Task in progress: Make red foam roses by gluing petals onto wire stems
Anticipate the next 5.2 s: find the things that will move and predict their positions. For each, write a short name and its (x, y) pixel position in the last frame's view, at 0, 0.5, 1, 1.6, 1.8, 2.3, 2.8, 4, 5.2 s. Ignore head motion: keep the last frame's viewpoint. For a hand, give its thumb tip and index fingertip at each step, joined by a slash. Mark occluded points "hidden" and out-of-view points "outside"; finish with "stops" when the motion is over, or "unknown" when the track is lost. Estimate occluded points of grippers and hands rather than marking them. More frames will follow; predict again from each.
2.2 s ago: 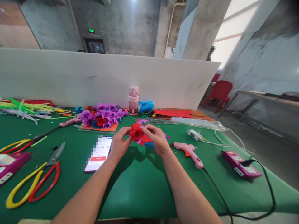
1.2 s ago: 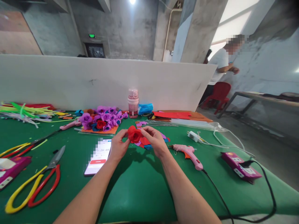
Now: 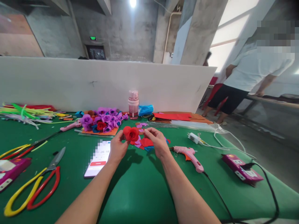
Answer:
right hand: (144, 130)/(144, 134) (139, 133)/(137, 138) (140, 134)/(140, 138) (139, 135)/(138, 139) (136, 137)/(135, 139) (138, 134)/(138, 138) (138, 136)/(138, 138) (132, 140)/(133, 142) (138, 140)/(136, 140)

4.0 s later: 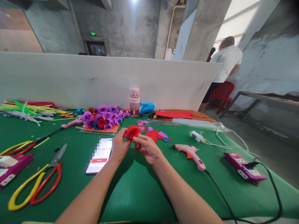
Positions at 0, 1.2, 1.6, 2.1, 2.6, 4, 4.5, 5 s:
red foam rose: (132, 133) (130, 132) (129, 133) (130, 134) (129, 130) (138, 128) stops
right hand: (133, 138)/(134, 140) (139, 138)/(137, 137) (137, 142)/(134, 139) (138, 141)/(137, 140) (140, 133)/(139, 130) (140, 132)/(137, 130) stops

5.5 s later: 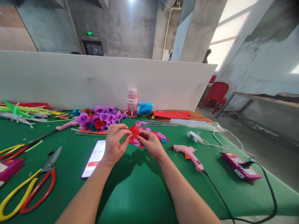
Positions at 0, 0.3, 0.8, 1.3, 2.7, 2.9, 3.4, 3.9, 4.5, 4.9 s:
red foam rose: (135, 132) (134, 132) (134, 132) (134, 131) (132, 128) (136, 130) (134, 130) (129, 134) (128, 135) (131, 134)
left hand: (130, 135)/(132, 134) (131, 135)/(131, 134) (129, 135)/(130, 134) (129, 135)/(129, 135) (138, 135)/(136, 134) (139, 136)/(139, 135) (138, 136)/(138, 134) (129, 135)/(128, 133) (128, 137)/(129, 135) (131, 137)/(132, 131)
right hand: (134, 136)/(134, 134) (135, 136)/(135, 133) (134, 137)/(135, 134) (134, 136)/(135, 133) (132, 137)/(133, 135) (135, 133)/(135, 134) (136, 134)/(135, 133) (140, 129)/(138, 132) (133, 135)/(133, 138) (135, 134)/(135, 137)

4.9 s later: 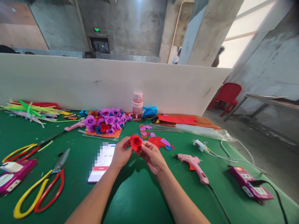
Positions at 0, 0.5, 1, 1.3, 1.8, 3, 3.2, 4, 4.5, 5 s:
left hand: (136, 145)/(137, 139) (136, 145)/(138, 139) (136, 144)/(137, 139) (135, 144)/(137, 140) (136, 142)/(136, 138) (136, 146)/(137, 144) (136, 146)/(138, 143) (132, 144)/(131, 141) stops

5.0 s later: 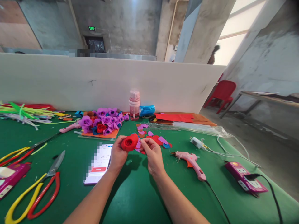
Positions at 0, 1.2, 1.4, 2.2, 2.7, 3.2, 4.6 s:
red foam rose: (130, 142) (132, 143) (133, 143) (135, 142) (135, 140) (135, 141) (129, 136)
right hand: (141, 140)/(141, 142) (144, 138)/(141, 141) (142, 140)/(140, 143) (145, 138)/(144, 143) (140, 145)/(133, 149) (141, 142)/(137, 148) (149, 145)/(147, 142)

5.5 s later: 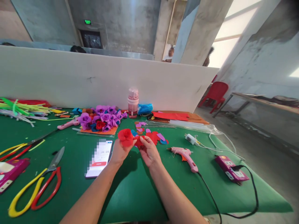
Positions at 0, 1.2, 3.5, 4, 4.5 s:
red foam rose: (126, 138) (143, 148) stops
pink hot glue gun: (185, 155) (177, 161) (153, 162) stops
red foam petal: (138, 142) (140, 161) stops
left hand: (136, 139)/(135, 139) (139, 157)/(139, 158) stops
right hand: (140, 137)/(143, 139) (182, 170)/(181, 170) (156, 168)/(156, 170) (158, 168)/(159, 171) (157, 169)/(156, 171)

